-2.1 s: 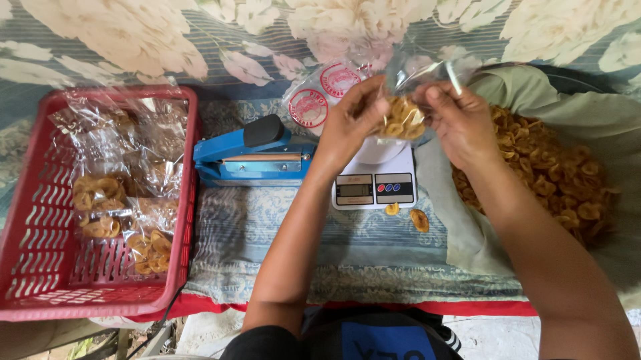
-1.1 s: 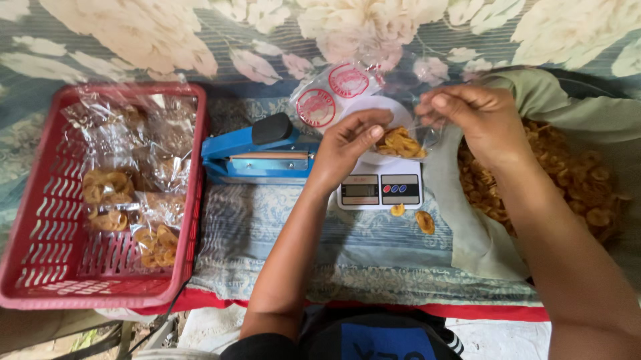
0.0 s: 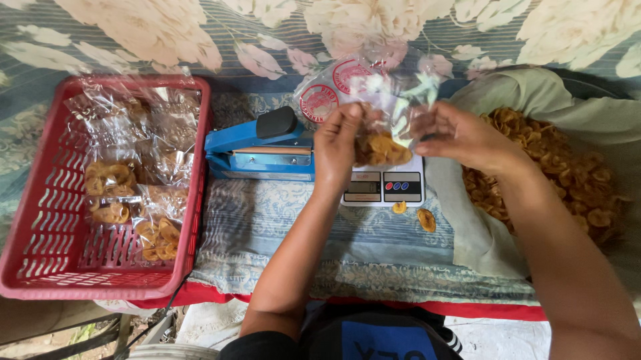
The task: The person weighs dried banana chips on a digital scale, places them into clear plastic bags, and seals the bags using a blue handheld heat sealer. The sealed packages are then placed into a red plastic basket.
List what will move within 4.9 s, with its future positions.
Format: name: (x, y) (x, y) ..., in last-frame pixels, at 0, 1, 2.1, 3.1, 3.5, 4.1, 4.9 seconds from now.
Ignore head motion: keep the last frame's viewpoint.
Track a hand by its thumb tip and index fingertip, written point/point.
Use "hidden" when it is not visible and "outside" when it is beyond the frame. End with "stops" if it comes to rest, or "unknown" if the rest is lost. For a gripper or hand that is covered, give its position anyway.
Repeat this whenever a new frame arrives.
clear plastic bag of banana chips: (387, 125) (277, 152) (267, 159) (270, 159) (264, 157) (254, 158) (250, 158)
left hand: (355, 109)/(367, 112) (270, 172)/(280, 167) (253, 164)/(268, 169) (270, 169)/(279, 171) stops
right hand: (418, 145)/(411, 122) (290, 126)/(294, 123) (302, 186)/(277, 162) (304, 119)/(302, 113) (308, 155)/(292, 140) (281, 179)/(261, 147) (275, 190)/(250, 151)

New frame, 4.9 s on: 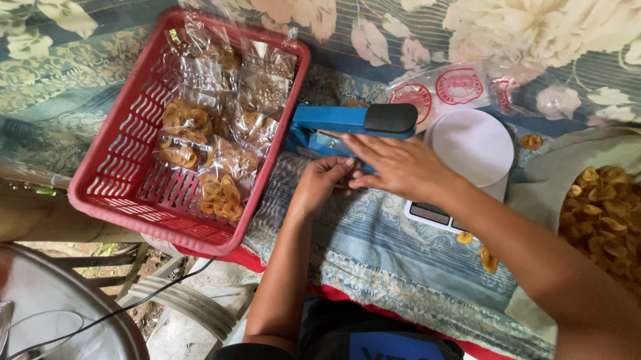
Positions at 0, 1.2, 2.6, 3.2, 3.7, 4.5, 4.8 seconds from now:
right hand: (359, 184)/(348, 136) (338, 118)/(336, 93) (344, 124)/(341, 106) stops

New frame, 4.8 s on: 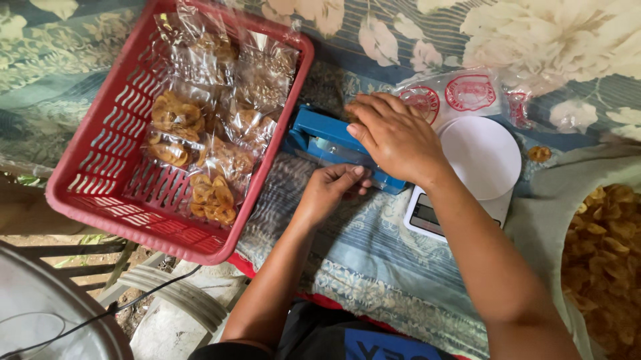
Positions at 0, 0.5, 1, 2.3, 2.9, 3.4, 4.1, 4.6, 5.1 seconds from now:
right hand: (351, 129)/(354, 107) (364, 101)/(359, 89) (371, 74)/(359, 68) (353, 120)/(355, 107) (356, 124)/(354, 110) (355, 123)/(356, 107) stops

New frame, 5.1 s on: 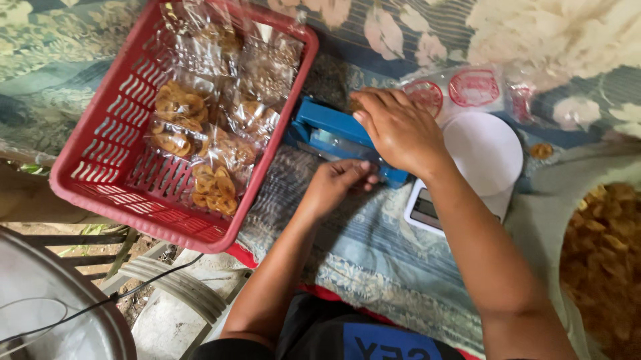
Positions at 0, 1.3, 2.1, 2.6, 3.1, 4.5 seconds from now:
clear plastic bag of banana chips: (346, 147) (362, 147) (363, 149) (361, 145) (356, 144) (350, 147)
left hand: (365, 165)/(373, 173) (373, 165)/(384, 166) (373, 165)/(382, 165) (361, 161)/(370, 166) (351, 150)/(360, 161) (345, 154)/(356, 165)
right hand: (357, 117)/(358, 97) (425, 115)/(426, 120) (402, 134)/(404, 132) (401, 130)/(404, 120) (380, 174)/(372, 137) (354, 115)/(355, 94)

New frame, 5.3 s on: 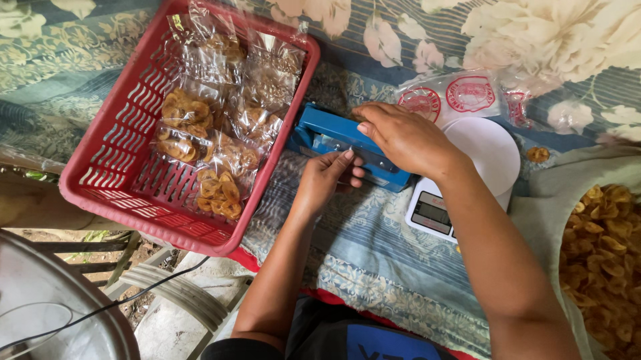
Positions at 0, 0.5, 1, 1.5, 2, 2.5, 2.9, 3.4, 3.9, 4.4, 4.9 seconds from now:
left hand: (348, 152)/(359, 163) (345, 153)/(356, 164) (346, 152)/(358, 162) (349, 154)/(359, 165) (357, 159)/(365, 166) (356, 161)/(365, 166) (357, 162)/(366, 166) (355, 160)/(364, 165) (357, 154)/(367, 160) (360, 147)/(369, 153) (358, 153)/(367, 160)
right hand: (362, 127)/(359, 112) (362, 130)/(356, 111) (364, 130)/(357, 109) (364, 130)/(358, 107) (363, 130)/(356, 106) (364, 130)/(357, 107) (363, 131)/(357, 109) (363, 124)/(361, 109) (356, 110)/(360, 91) (353, 106)/(357, 86) (354, 114)/(357, 102)

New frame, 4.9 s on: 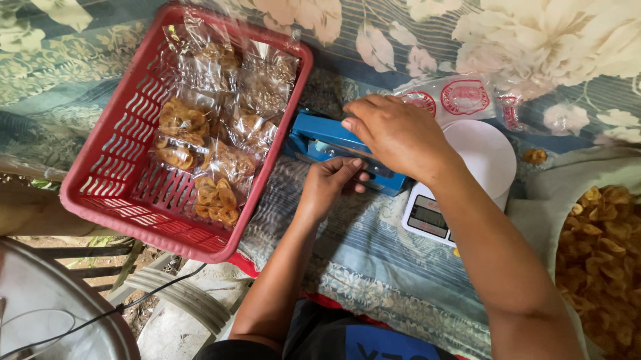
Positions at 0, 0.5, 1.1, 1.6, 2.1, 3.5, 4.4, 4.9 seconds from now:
left hand: (355, 160)/(364, 167) (356, 160)/(364, 167) (356, 161)/(364, 167) (356, 162)/(365, 170) (356, 162)/(363, 170) (364, 136)/(360, 122) (388, 132)/(385, 106) (389, 129)/(387, 102)
right hand: (349, 124)/(353, 111) (352, 131)/(354, 119) (354, 137)/(353, 123) (355, 138)/(353, 126) (355, 139)/(353, 126) (369, 145)/(360, 127) (381, 145)/(377, 131) (381, 144)/(375, 133)

